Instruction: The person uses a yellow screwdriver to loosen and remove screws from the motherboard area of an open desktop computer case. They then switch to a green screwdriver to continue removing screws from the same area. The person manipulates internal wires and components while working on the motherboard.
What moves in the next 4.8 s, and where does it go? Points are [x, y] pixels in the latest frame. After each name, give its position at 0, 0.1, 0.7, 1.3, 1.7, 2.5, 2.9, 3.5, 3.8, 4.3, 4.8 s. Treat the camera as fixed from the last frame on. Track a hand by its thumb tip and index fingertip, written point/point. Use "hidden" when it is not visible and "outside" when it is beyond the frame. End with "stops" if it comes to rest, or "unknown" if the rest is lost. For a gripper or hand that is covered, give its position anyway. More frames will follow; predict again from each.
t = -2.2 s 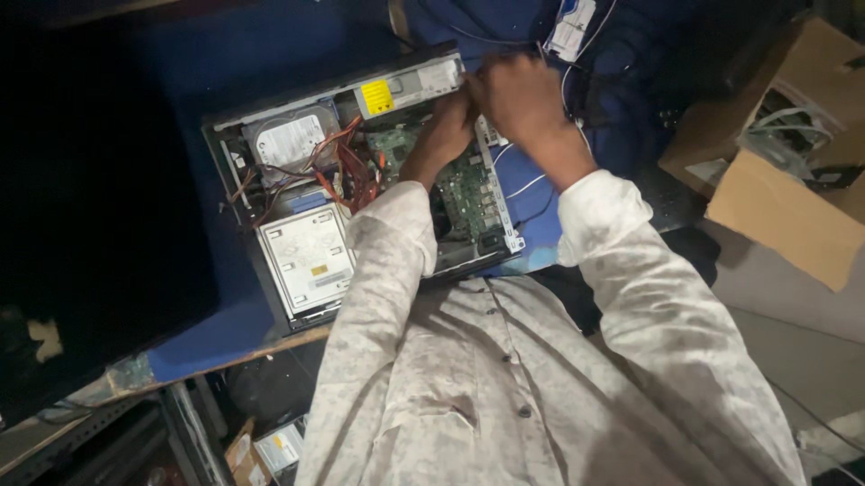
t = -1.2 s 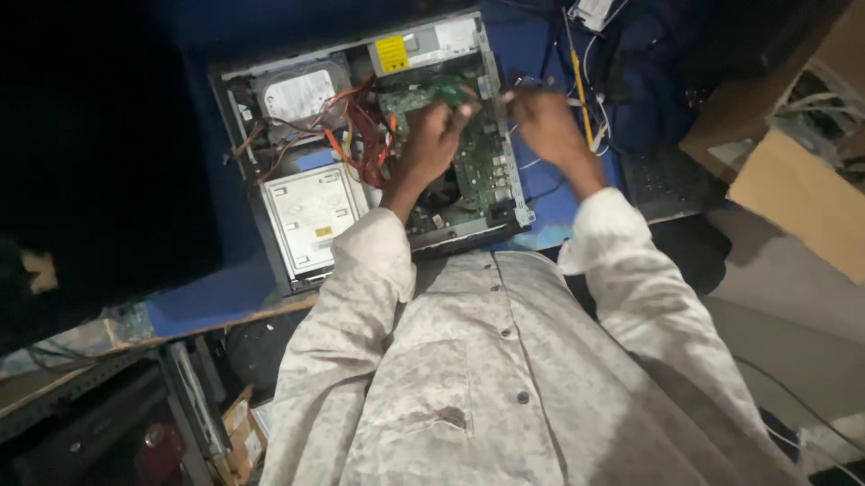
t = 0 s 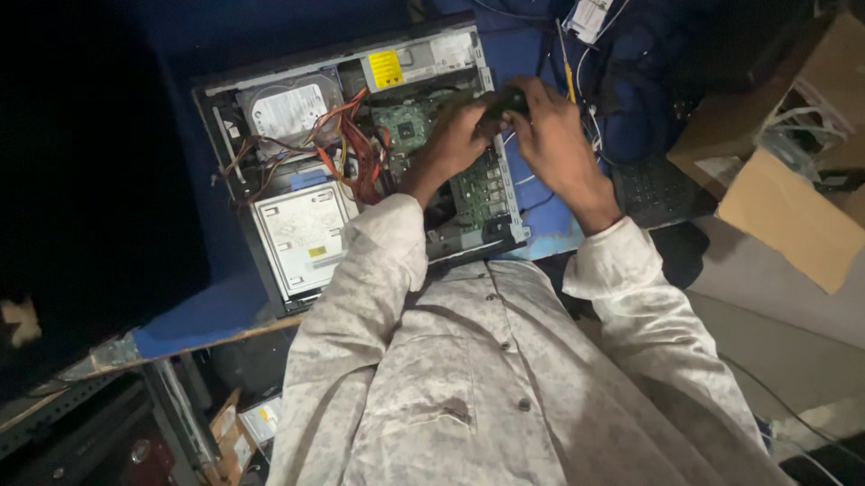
green-handled screwdriver: [504, 104] [504, 104] [503, 105] [502, 102] [502, 106] [500, 112] [498, 115] [498, 114] [501, 115] [503, 120] [524, 137]
left hand: [499, 120]/[505, 111] [499, 119]/[505, 111] [499, 123]/[504, 110] [501, 118]/[508, 99] [498, 119]/[509, 104] [502, 124]/[513, 111] [503, 130]/[509, 106] [500, 126]/[510, 113] [506, 123]/[515, 108] [511, 128]/[516, 109] [477, 154]/[474, 121]
right hand: [510, 113]/[511, 85] [510, 111]/[510, 81] [511, 112]/[511, 81] [513, 108]/[510, 79] [524, 108]/[512, 79] [505, 119]/[514, 100] [513, 126]/[503, 99] [505, 128]/[506, 102] [502, 124]/[508, 101] [530, 135]/[519, 100] [538, 149]/[536, 130]

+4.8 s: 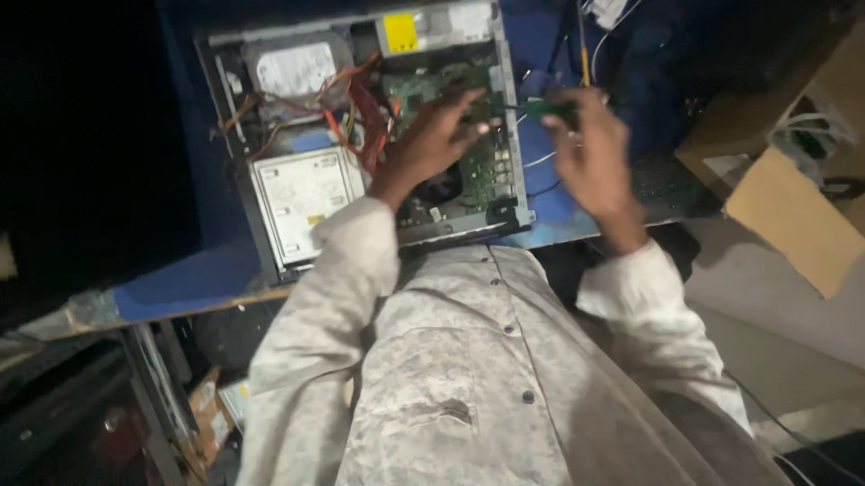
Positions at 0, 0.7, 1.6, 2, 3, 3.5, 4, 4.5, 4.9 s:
green-handled screwdriver: [543, 107] [551, 206] [534, 207] [525, 202] [525, 211] [518, 222] [579, 206] [468, 122] [467, 122]
left hand: [490, 126]/[489, 91] [341, 190]/[324, 165] [329, 184]/[311, 159] [329, 186]/[311, 160] [497, 219]/[516, 198] [499, 227]/[522, 209] [386, 196]/[389, 173] [385, 187]/[382, 163] [385, 185]/[381, 162]
right hand: [556, 120]/[557, 99] [564, 213]/[573, 200] [547, 217]/[557, 206] [539, 216]/[541, 198] [530, 210]/[531, 206] [523, 231]/[520, 212] [589, 201]/[612, 202] [476, 125]/[489, 108] [468, 126]/[483, 106]

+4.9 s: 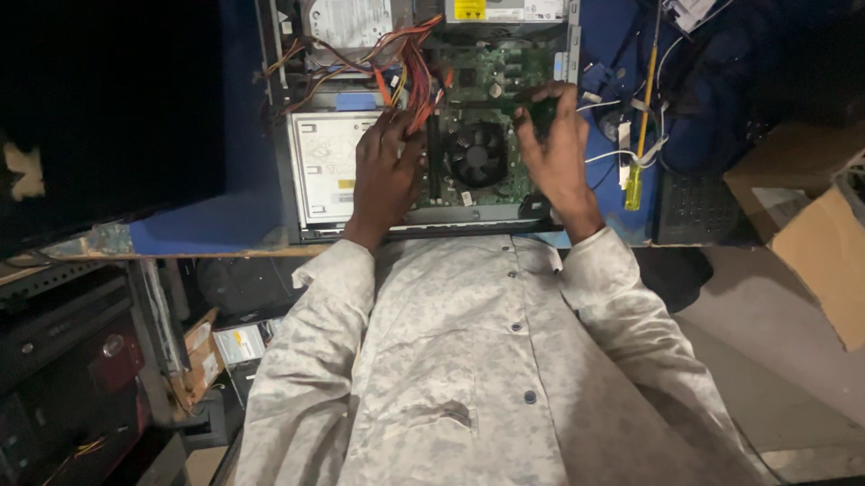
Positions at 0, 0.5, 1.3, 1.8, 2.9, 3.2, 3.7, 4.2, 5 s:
green-handled screwdriver: [522, 107] [506, 99] [465, 75] [454, 78] [459, 84] [464, 79] [467, 113] [670, 177] [670, 177]
left hand: [420, 160]/[421, 134] [422, 153]/[423, 128] [465, 93]/[469, 74] [458, 100]/[460, 72] [460, 97]/[457, 69] [453, 96]/[458, 62] [464, 119]/[467, 95] [305, 112]/[245, 52] [290, 41]/[277, 29]
right hand: [522, 111]/[543, 93] [499, 107]/[515, 72] [487, 79]/[489, 60] [469, 88]/[470, 70] [482, 89]/[494, 70] [467, 65]/[495, 56] [462, 99]/[492, 93] [689, 175]/[696, 178] [668, 195]/[679, 188]

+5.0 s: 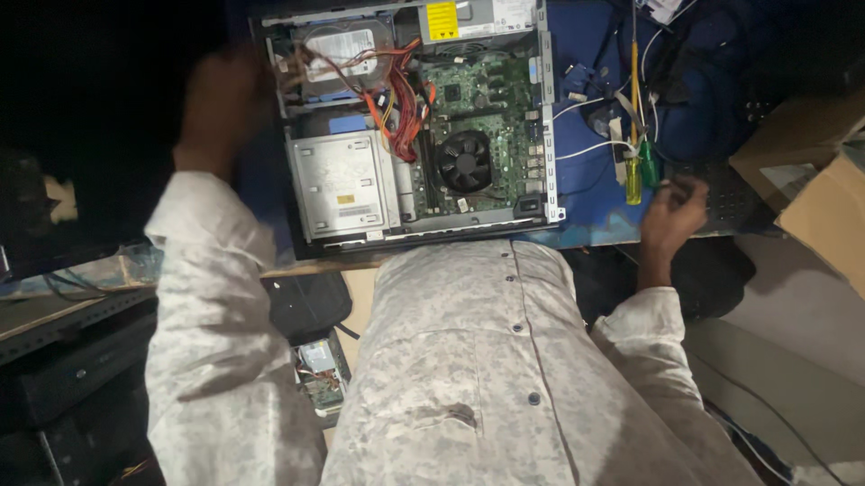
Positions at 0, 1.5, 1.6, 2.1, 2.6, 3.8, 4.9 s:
bundle of red, orange and yellow power wires: [370, 81] [373, 90] [373, 86] [374, 90] [375, 95] stops
left hand: [278, 66]/[266, 57] [301, 118]/[303, 108] [303, 118]/[306, 107] [306, 130]/[304, 120] [324, 131]/[314, 115] [343, 101]/[330, 93] [318, 127]/[330, 111]
right hand: [669, 177]/[679, 169] [629, 188]/[634, 181] [625, 188]/[632, 181] [628, 178]/[634, 171] [553, 177]/[560, 168] [546, 178]/[554, 167] [544, 177]/[551, 164]

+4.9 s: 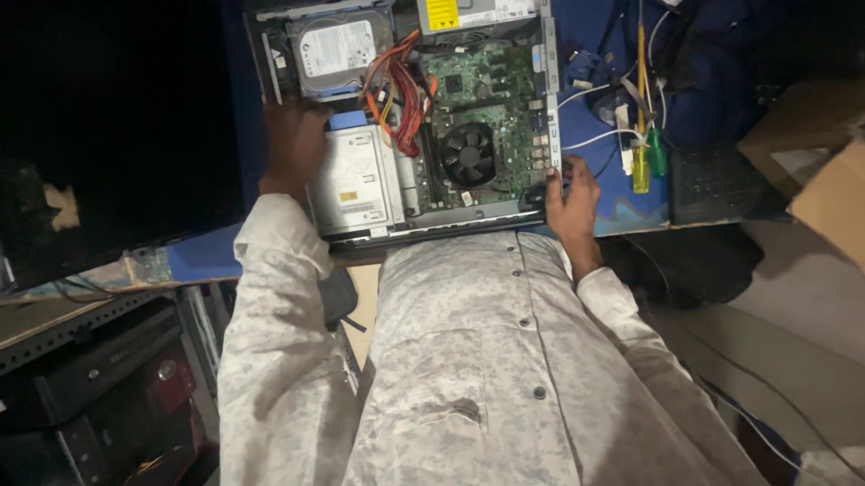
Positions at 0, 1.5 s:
left hand: [322, 123]/[334, 107] [375, 106]/[374, 92]
right hand: [553, 169]/[560, 156] [472, 169]/[490, 118]

